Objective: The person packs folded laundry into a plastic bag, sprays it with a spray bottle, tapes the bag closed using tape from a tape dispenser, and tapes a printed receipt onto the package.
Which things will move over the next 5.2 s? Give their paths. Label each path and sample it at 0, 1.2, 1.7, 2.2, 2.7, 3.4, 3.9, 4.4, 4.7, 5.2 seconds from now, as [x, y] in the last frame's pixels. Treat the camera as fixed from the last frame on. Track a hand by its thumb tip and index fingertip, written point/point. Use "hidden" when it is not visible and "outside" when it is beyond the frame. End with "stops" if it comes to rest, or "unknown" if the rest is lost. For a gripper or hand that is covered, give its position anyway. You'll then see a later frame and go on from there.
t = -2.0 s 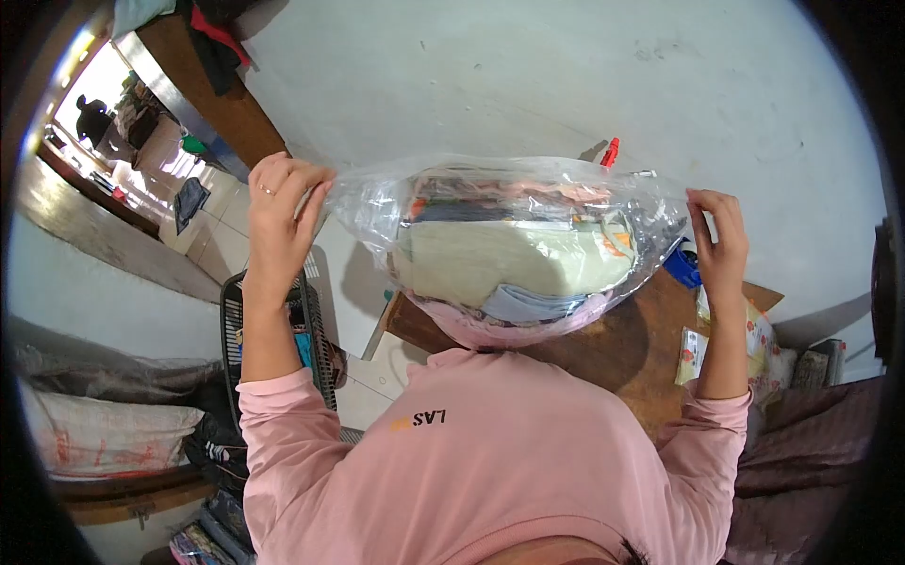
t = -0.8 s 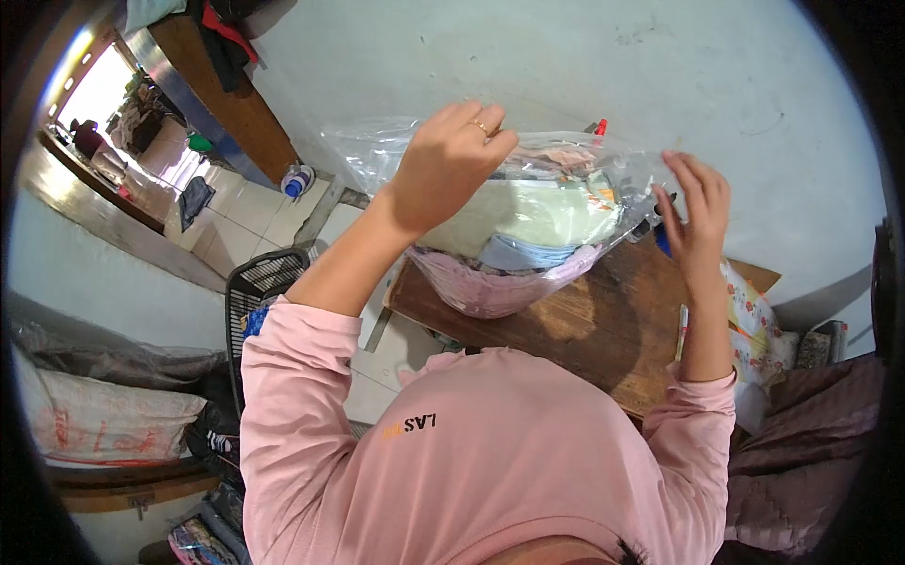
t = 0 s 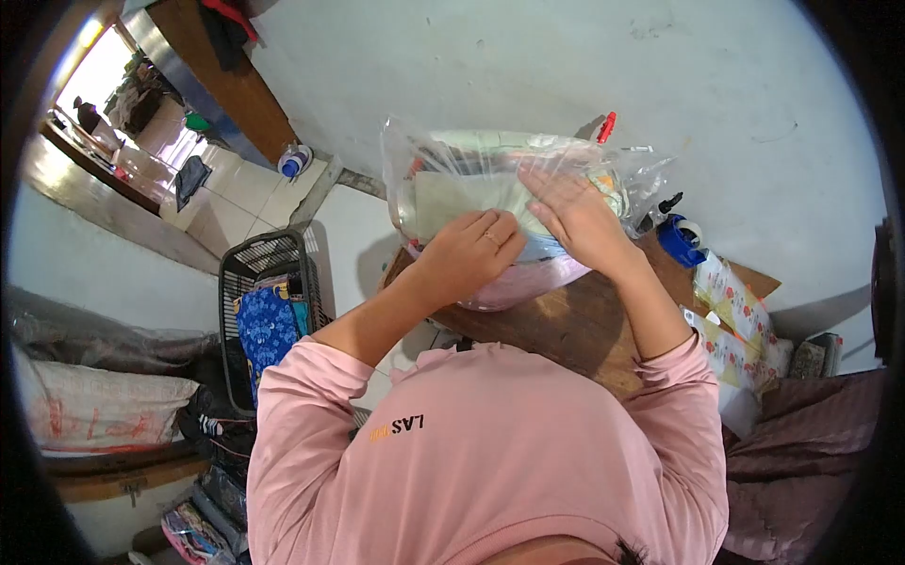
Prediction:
clear plastic bag of folded laundry: [509, 205] [515, 204] [501, 197] [496, 200] [491, 202] [501, 198] [506, 199] [513, 206] stops
left hand: [501, 250]/[505, 241] [483, 244]/[510, 222] [461, 242]/[469, 215] [393, 170]/[432, 134] [398, 214]/[418, 189] [441, 249]/[472, 214] [488, 259]/[491, 217] [516, 276]/[511, 238] [509, 279]/[507, 240] [505, 284]/[501, 240]
right hand: [536, 209]/[527, 174] [598, 269]/[582, 222] [543, 285]/[544, 232] [543, 283]/[543, 232] [544, 281]/[542, 231] [544, 283]/[544, 230] [546, 282]/[546, 232] [552, 271]/[552, 235] [668, 266]/[684, 252] [690, 262]/[708, 255]

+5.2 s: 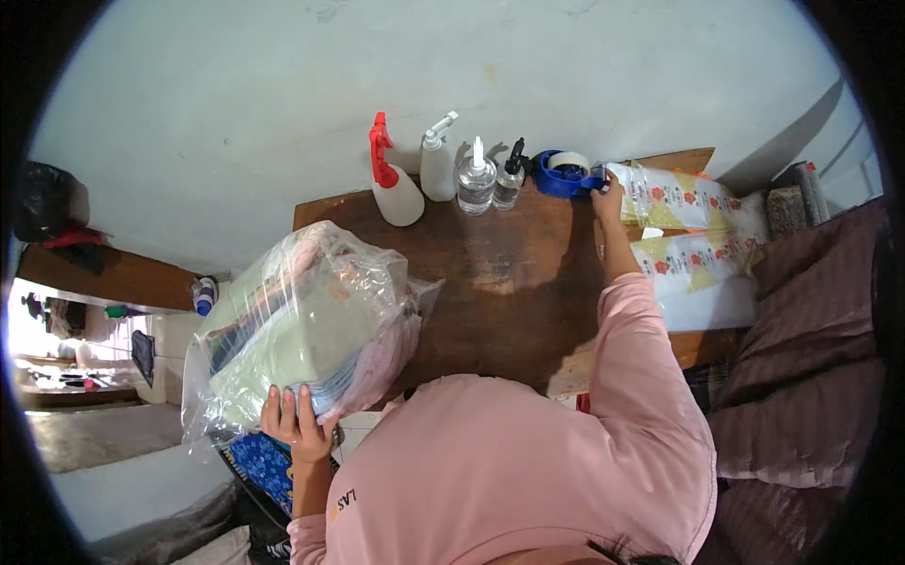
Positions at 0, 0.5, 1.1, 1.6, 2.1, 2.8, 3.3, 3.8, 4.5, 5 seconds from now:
clear plastic bag of folded laundry: [304, 328] [307, 324] [306, 326] [306, 327] [303, 328] [277, 363] [263, 371] [270, 364] [303, 328] [300, 327]
blue tape dispenser: [567, 174] [558, 185] [557, 208] stops
strip of clear tape: hidden hidden hidden [573, 237] [581, 259] [275, 427] [309, 395] hidden hidden hidden
right hand: [591, 190]/[609, 170] [568, 206]/[584, 205] [569, 202]/[577, 203] [577, 244]/[576, 249] [577, 242]/[578, 248] [244, 426]/[299, 418] [299, 402]/[338, 391] [325, 352]/[352, 323] [562, 220]/[568, 228] [563, 224]/[569, 224]

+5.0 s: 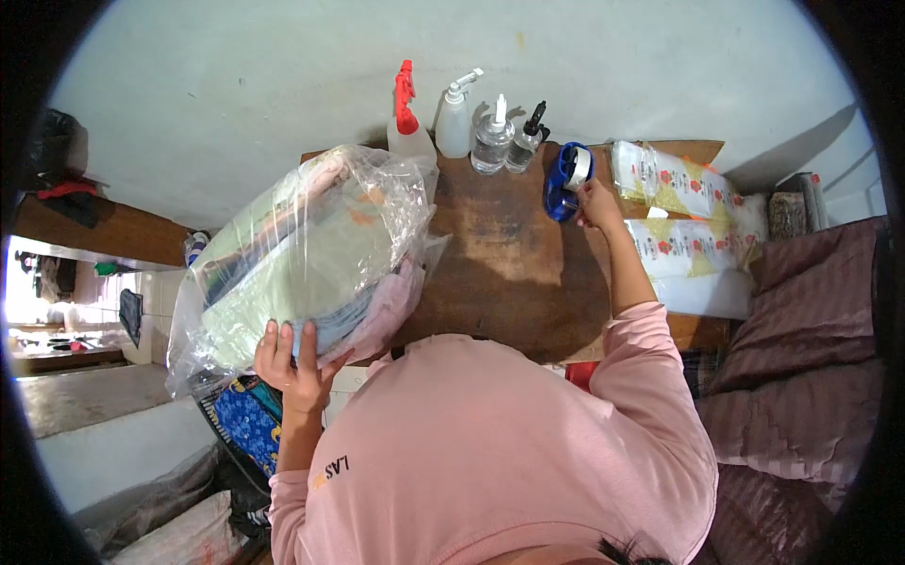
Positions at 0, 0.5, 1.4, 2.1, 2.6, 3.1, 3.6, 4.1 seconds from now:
clear plastic bag of folded laundry: [308, 261] [310, 261] [289, 287] [236, 337] [213, 330] [217, 324] [236, 320] [274, 293]
strip of clear tape: hidden [575, 230] [439, 291] [278, 318] [233, 386] [234, 372] hidden hidden
left hand: [347, 350]/[309, 323] [347, 349]/[308, 323] [349, 348]/[316, 326] [222, 386]/[211, 372] [226, 381]/[219, 373] [229, 376]/[227, 375] [230, 375]/[224, 370] [191, 275]/[209, 243]
right hand: [575, 191]/[580, 192] [580, 236]/[580, 242] [456, 223]/[468, 290] [259, 274]/[279, 309] [218, 390]/[253, 385] [225, 376]/[254, 373] [252, 334]/[265, 301] [334, 365]/[287, 325]

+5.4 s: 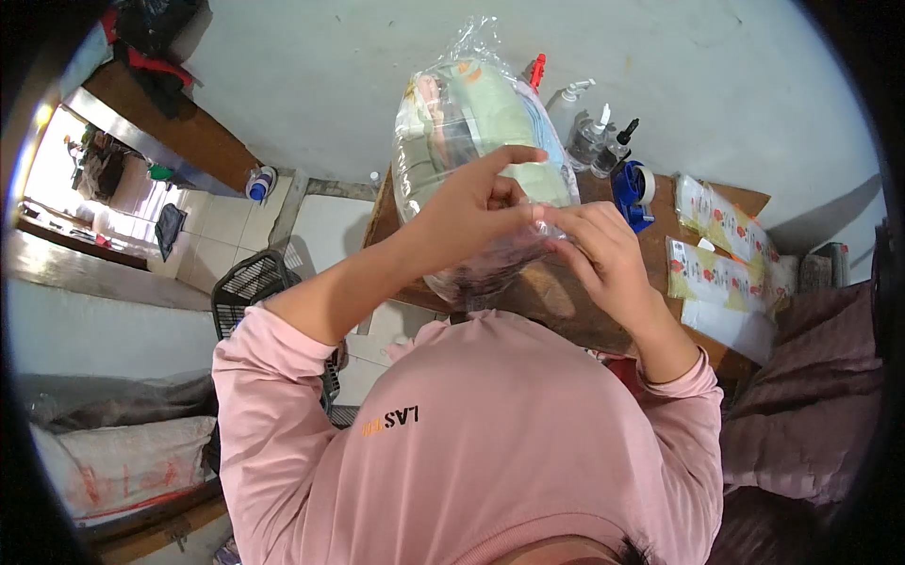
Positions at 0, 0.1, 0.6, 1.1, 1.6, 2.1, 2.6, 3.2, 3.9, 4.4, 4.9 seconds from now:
strip of clear tape: hidden hidden hidden hidden hidden hidden hidden hidden [642, 247] [655, 273] [584, 207]
left hand: [541, 214]/[537, 138] [545, 221]/[575, 145] [532, 229]/[538, 179] [537, 232]/[539, 189] [542, 232]/[546, 212] [520, 245]/[520, 220] [519, 237]/[545, 194] stops
right hand: [553, 251]/[544, 212] [553, 248]/[542, 218] [551, 246]/[551, 224] [543, 240]/[547, 229] [550, 248]/[551, 231] [542, 211]/[551, 214] [659, 180]/[660, 181] [639, 205]/[644, 210] [650, 249]/[643, 257] [652, 237]/[647, 253] [573, 178]/[592, 218]

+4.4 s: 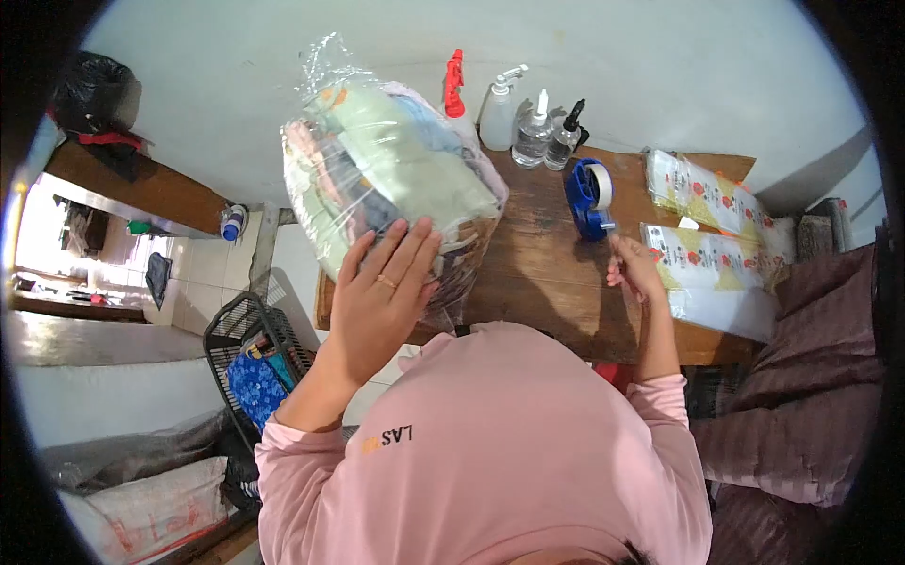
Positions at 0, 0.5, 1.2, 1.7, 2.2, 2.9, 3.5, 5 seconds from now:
clear plastic bag of folded laundry: [396, 184] [387, 178] [392, 176] [393, 195] [393, 195] [393, 195] [405, 192] [330, 216]
blue tape dispenser: [588, 198] [588, 198] [588, 198] [594, 215] [593, 218] [587, 224] stops
strip of clear tape: [622, 275] [474, 253] hidden hidden hidden hidden hidden hidden
strip of clear tape: hidden hidden hidden hidden [604, 268] [597, 296] [436, 275] hidden
left hand: [424, 287]/[434, 236] [419, 293]/[431, 244] [425, 282]/[429, 239] [579, 280]/[585, 254] [592, 262]/[587, 252] [603, 279]/[590, 278] [408, 236]/[389, 229] [220, 233]/[239, 208]
right hand: [614, 235]/[611, 253] [453, 221]/[489, 262] [510, 260]/[537, 276] [585, 252]/[600, 250] [609, 268]/[608, 278] [600, 300]/[598, 307] [454, 290]/[458, 274] [339, 293]/[318, 236]

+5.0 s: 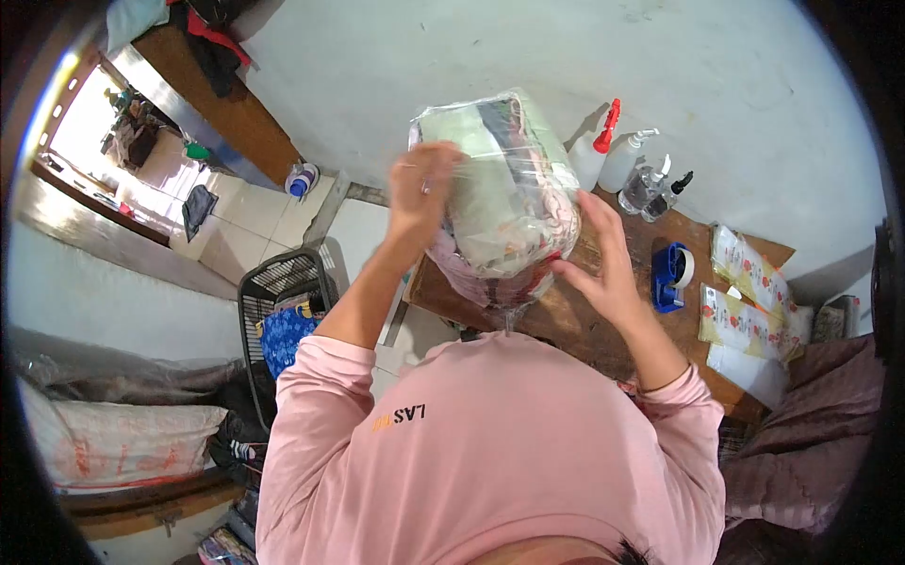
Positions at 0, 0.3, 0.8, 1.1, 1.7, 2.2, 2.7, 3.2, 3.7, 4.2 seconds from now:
left hand: [447, 158]/[458, 147] [500, 241]/[505, 188] [497, 226]/[471, 148] [498, 249]/[500, 190] [490, 262]/[490, 225] [506, 244]/[518, 219] [508, 254]/[495, 243] [528, 263]/[541, 235] [517, 273]/[548, 235] [530, 269]/[555, 233]
right hand: [559, 257]/[571, 202] [529, 248]/[528, 235] [530, 251]/[527, 236] [527, 250]/[523, 236] [523, 250]/[523, 238] [537, 266]/[526, 245] [544, 244]/[548, 228] [562, 212]/[584, 216] [679, 295]/[683, 295] [679, 296]/[680, 304]

